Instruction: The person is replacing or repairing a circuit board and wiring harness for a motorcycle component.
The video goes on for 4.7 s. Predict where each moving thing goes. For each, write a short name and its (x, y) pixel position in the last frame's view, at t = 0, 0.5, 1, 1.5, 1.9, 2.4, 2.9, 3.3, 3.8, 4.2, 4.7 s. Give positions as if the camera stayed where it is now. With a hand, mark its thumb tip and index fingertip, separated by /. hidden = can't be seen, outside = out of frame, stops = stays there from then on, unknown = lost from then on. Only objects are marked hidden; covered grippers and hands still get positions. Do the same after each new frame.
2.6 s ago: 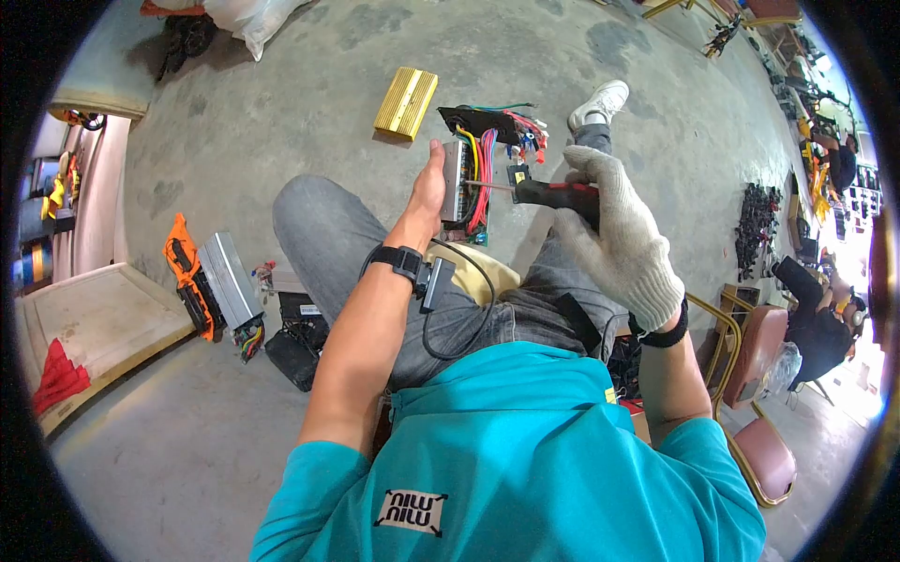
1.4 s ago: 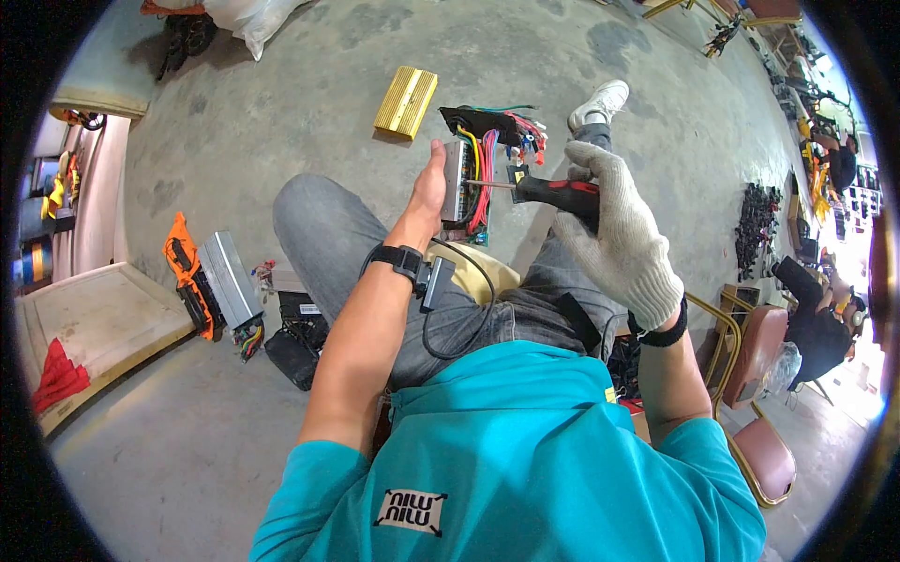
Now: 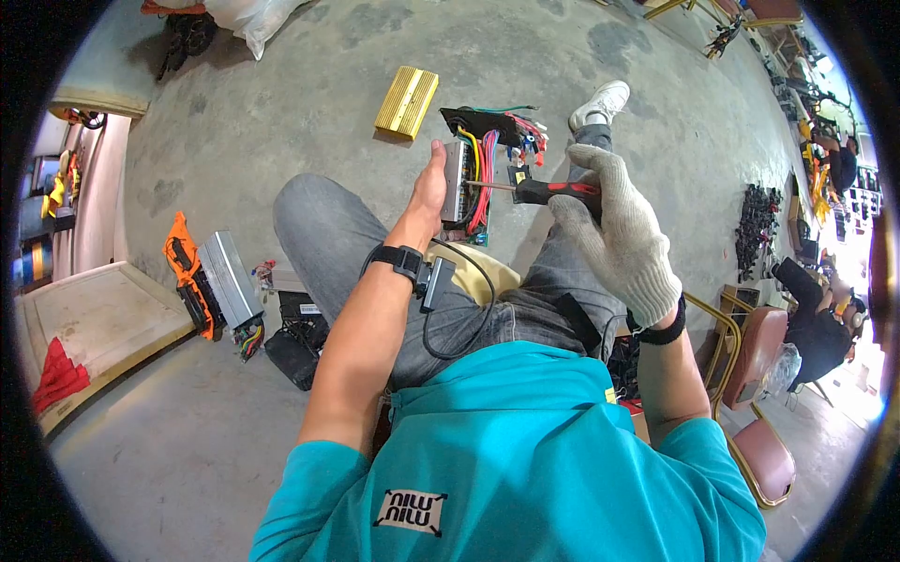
black and red screwdriver: (544, 192) (544, 193) (544, 193) (542, 191) (543, 192) (542, 193) (542, 193) (545, 194) (557, 198) (582, 186) (556, 183)
right hand: (564, 211)/(576, 158) (563, 211)/(577, 152) (566, 210)/(576, 154) (564, 212)/(574, 155) (561, 202)/(576, 158) (564, 212)/(572, 156) (564, 208)/(572, 163) (561, 208)/(571, 173) (577, 211)/(582, 174) (607, 189)/(611, 166) (560, 176)/(566, 175)

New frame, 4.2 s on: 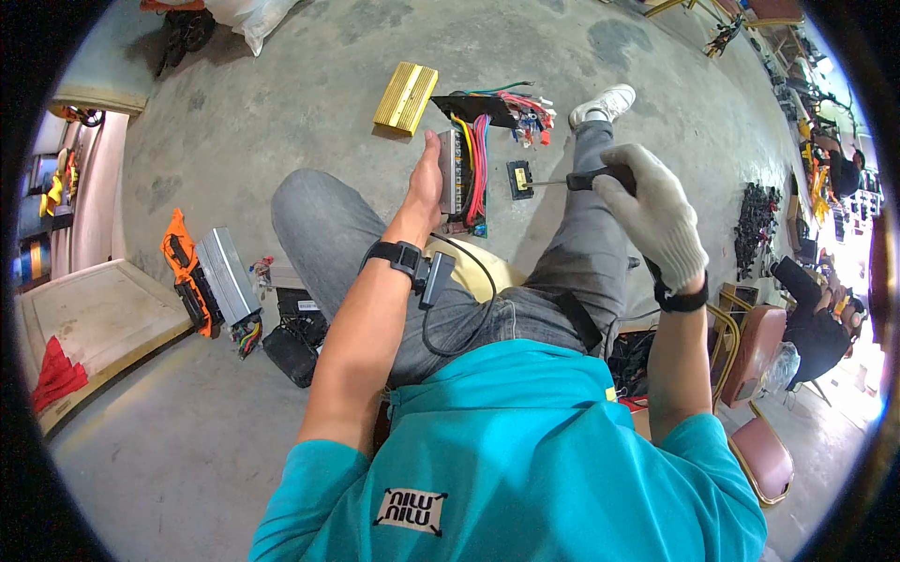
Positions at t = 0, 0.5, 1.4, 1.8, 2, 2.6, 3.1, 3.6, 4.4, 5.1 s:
circuit board with heat sink and colorful wiring harness: (464, 166) (458, 166) (436, 170) (435, 170) (432, 170) (442, 167) (448, 177) stops
black and red screwdriver: (585, 181) (556, 179) (524, 241) (521, 242) (523, 229) (563, 169) (559, 189) (555, 185) (556, 189) (562, 188)
left hand: (424, 130)/(471, 142) (423, 130)/(465, 144) (417, 146)/(457, 162) (412, 145)/(454, 164) (409, 144)/(454, 168) (409, 137)/(453, 161) (415, 137)/(466, 170) (417, 134)/(468, 170) (425, 135)/(471, 172) (426, 136)/(470, 174)
right hand: (610, 185)/(614, 162) (561, 172)/(567, 171) (522, 238)/(527, 233) (521, 236)/(525, 232) (522, 223)/(526, 220) (591, 169)/(585, 163) (596, 181)/(584, 186) (594, 174)/(580, 182) (594, 180)/(579, 191) (599, 184)/(586, 186)

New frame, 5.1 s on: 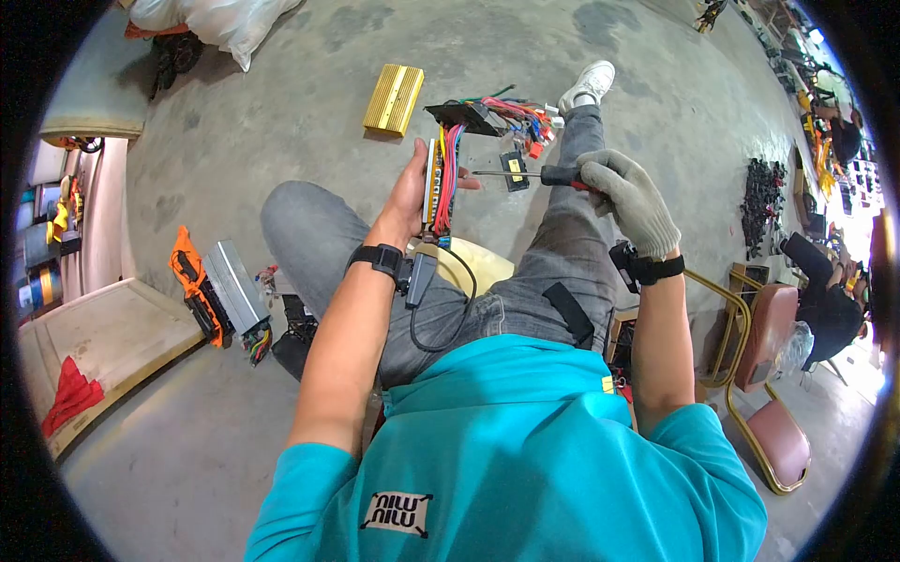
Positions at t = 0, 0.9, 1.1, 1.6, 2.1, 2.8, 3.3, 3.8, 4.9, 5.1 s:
black and red screwdriver: (553, 176) (543, 178) (543, 178) (543, 177) (539, 176) (537, 175) (536, 176) (561, 178) (531, 185) (523, 185)
right hand: (590, 168)/(578, 172) (578, 175)/(572, 173) (577, 176)/(571, 170) (576, 176)/(571, 168) (570, 184)/(565, 162) (565, 183)/(568, 158) (562, 186)/(563, 161) (586, 189)/(590, 163) (560, 206)/(557, 161) (551, 203)/(545, 160)

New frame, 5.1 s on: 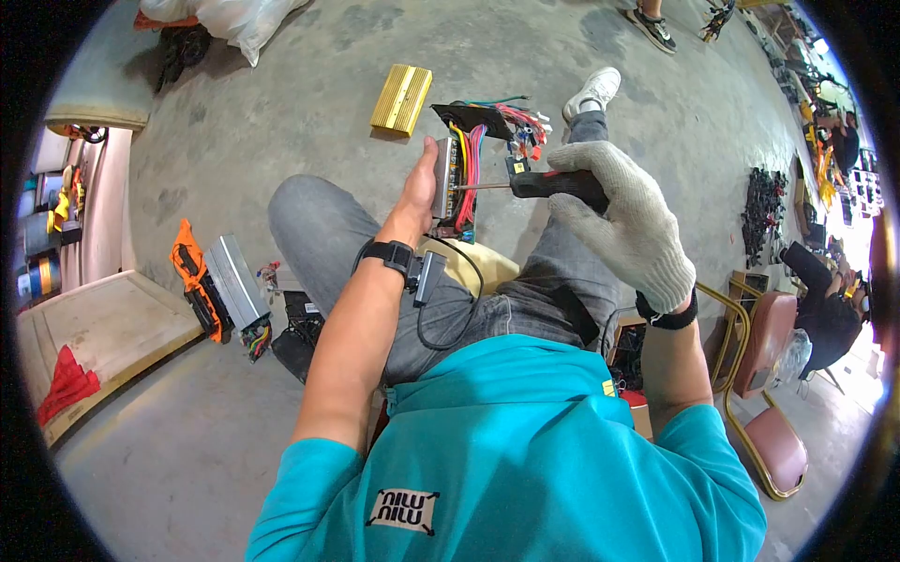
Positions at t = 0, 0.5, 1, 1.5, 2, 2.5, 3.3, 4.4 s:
black and red screwdriver: (539, 184) (528, 183) (525, 183) (524, 184) (519, 185) (513, 189) (512, 192) (519, 186)
right hand: (564, 203)/(561, 160) (555, 203)/(548, 166) (552, 202)/(544, 167) (548, 202)/(543, 167) (541, 203)/(533, 170) (538, 209)/(523, 179) (546, 212)/(524, 186) (539, 208)/(534, 175)

